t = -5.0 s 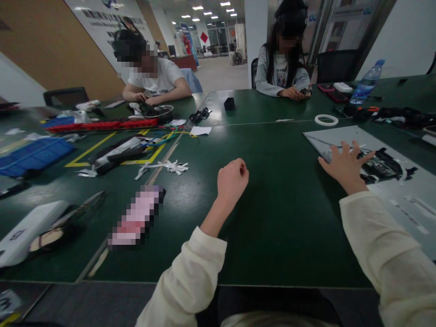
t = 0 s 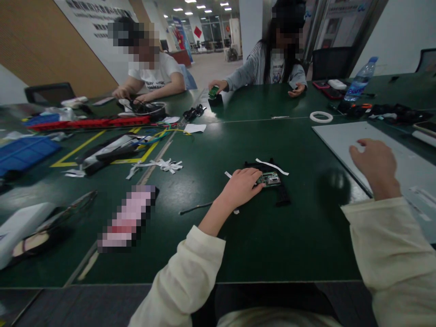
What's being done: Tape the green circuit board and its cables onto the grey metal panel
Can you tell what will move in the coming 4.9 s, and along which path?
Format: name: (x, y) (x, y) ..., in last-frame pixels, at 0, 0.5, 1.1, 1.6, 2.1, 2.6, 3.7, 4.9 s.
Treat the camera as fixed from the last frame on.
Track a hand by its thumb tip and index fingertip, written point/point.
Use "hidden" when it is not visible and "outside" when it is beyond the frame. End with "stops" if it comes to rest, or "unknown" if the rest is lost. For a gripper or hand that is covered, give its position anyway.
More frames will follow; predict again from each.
grey metal panel: (390, 170) (390, 170) (390, 170) (390, 170) (390, 170) (392, 170) (355, 179) (319, 182)
green circuit board in black bracket with cables: (267, 179) (267, 179) (267, 179) (267, 177) (266, 178) (267, 178) (265, 172) (261, 166)
white tape strip: hidden hidden (323, 138) (240, 193) (244, 195) (243, 194) (236, 188) (230, 184)
left hand: (264, 185)/(266, 175) (264, 185)/(266, 175) (264, 185)/(266, 175) (259, 188)/(264, 178) (264, 190)/(265, 176) (266, 190)/(267, 168) (264, 184)/(262, 162) (257, 178)/(257, 156)

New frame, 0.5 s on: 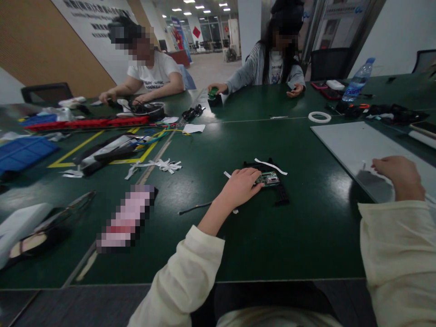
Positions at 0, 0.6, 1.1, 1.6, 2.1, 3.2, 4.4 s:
grey metal panel: (388, 170) (388, 170) (388, 170) (388, 170) (389, 169) (353, 179) (317, 182)
green circuit board in black bracket with cables: (266, 179) (266, 179) (266, 177) (265, 177) (266, 178) (264, 172) (259, 166)
white tape strip: hidden (321, 138) (239, 193) (243, 195) (242, 193) (236, 188) (230, 184)
left hand: (263, 184)/(265, 174) (263, 185)/(265, 175) (259, 188)/(263, 178) (263, 190)/(264, 176) (265, 190)/(266, 168) (263, 184)/(261, 162) (256, 178)/(256, 156)

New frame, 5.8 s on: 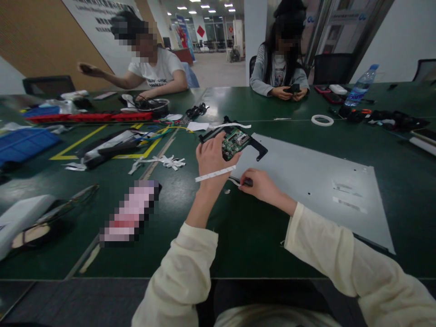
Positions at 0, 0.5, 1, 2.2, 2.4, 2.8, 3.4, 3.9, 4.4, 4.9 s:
grey metal panel: (313, 184) (313, 184) (310, 182) (272, 198) (271, 194) stops
green circuit board in black bracket with cables: (233, 142) (233, 142) (241, 144) (275, 177) (277, 181) (275, 184) (272, 185) stops
white tape strip: (216, 174) (217, 174) (221, 176) (245, 188) (249, 191) (248, 192) (240, 188) (239, 189) (236, 187) (236, 186)
white tape strip: (234, 181) (244, 183) (354, 151) (313, 152) stops
left hand: (238, 154)/(226, 134) (239, 154)/(228, 135) (244, 157)/(235, 137) (274, 189)/(272, 169) (275, 194)/(275, 172) (274, 197)/(275, 174) (264, 207)/(260, 165) (262, 208)/(257, 168) (260, 201)/(260, 172) (258, 200)/(260, 172)
right hand: (241, 187)/(242, 185) (248, 189)/(242, 185) (354, 161)/(349, 163) (319, 158)/(316, 161) stops

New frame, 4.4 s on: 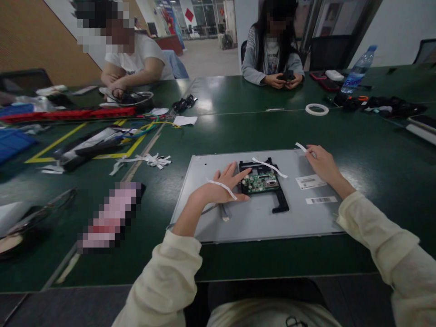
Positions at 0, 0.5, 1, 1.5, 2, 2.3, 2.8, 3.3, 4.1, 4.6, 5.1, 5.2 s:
white tape strip: (223, 186) (222, 186) (239, 183) (242, 180) (244, 181) (243, 181) (240, 186) (248, 202) (256, 213) (255, 214) (254, 212) (254, 211)
white tape strip: (301, 147) (303, 146) (289, 152) (278, 158) (279, 161) (280, 162) (276, 181) (281, 190) (279, 196) (282, 197) (276, 199) hidden
left hand: (248, 200)/(249, 170) (246, 199)/(249, 169) (261, 168)/(262, 157) (262, 169)/(265, 164) (265, 170)/(266, 163) (265, 170)/(264, 163) (272, 176)/(271, 178) (270, 188)/(265, 194) (271, 198)/(265, 201) (269, 199)/(262, 201) (264, 201)/(261, 205) (268, 203)/(264, 206)
right hand: (308, 154)/(305, 157) (309, 152)/(306, 154) (295, 160)/(289, 164) (285, 165)/(282, 171) (286, 167)/(286, 172) (287, 168)/(287, 174) (280, 183)/(277, 189) (287, 190)/(291, 198) (286, 191)/(294, 196) (296, 190)/(302, 193) (282, 209)/(281, 199) (279, 228)/(271, 211)

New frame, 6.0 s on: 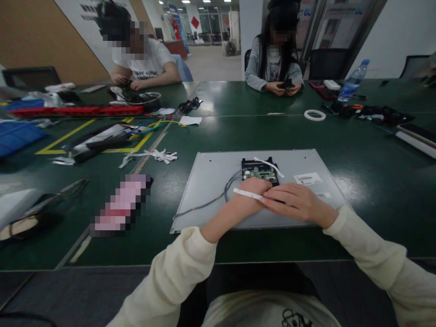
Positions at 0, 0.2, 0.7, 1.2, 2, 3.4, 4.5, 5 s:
grey metal panel: (259, 188) (259, 188) (259, 188) (259, 188) (259, 188) (259, 188) (270, 184) (304, 176)
green circuit board in black bracket with cables: (260, 175) (260, 175) (260, 175) (260, 175) (260, 175) (260, 175) (260, 175) (288, 160)
white tape strip: (248, 193) (249, 199) (245, 222) (238, 197) (233, 174) (234, 175) (233, 173) (266, 147)
white tape strip: hidden hidden (283, 193) (283, 193) (283, 193) (283, 193) (277, 190) (298, 175)
left hand: (269, 196)/(267, 198) (271, 200)/(269, 203) (262, 213)/(260, 219) (233, 205)/(235, 195) (226, 204)/(232, 189) (229, 189)/(238, 175) (221, 152)/(226, 153) (221, 155)/(225, 156)
right hand: (276, 207)/(263, 204) (278, 209)/(265, 206) (276, 225)/(264, 224) (259, 174)/(254, 170) (238, 191)/(235, 190) (231, 205)/(232, 193) (233, 227)/(220, 203) (250, 178)/(250, 162)

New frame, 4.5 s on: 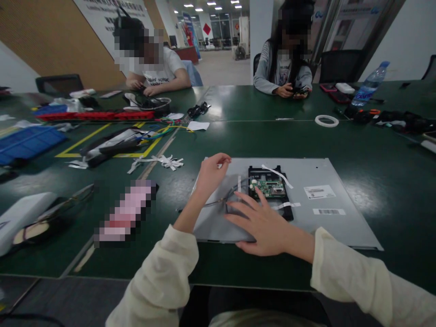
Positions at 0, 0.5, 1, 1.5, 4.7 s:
grey metal panel: (279, 198) (316, 190) (354, 189) (384, 182) (386, 181)
green circuit board in black bracket with cables: (268, 186) (299, 170) (340, 170) (376, 170) (368, 130)
white tape strip: (239, 184) (275, 157) (309, 151) hidden hidden
white tape strip: (286, 205) (309, 188) (340, 186) hidden hidden
left hand: (227, 161)/(232, 162) (227, 164)/(231, 164) (229, 167)/(233, 167) (232, 171)/(236, 171) (237, 174)/(240, 175)
right hand: (238, 245)/(226, 217) (258, 189)/(258, 172) (291, 168)/(298, 155) (322, 155)/(331, 148) (386, 143)/(394, 143)

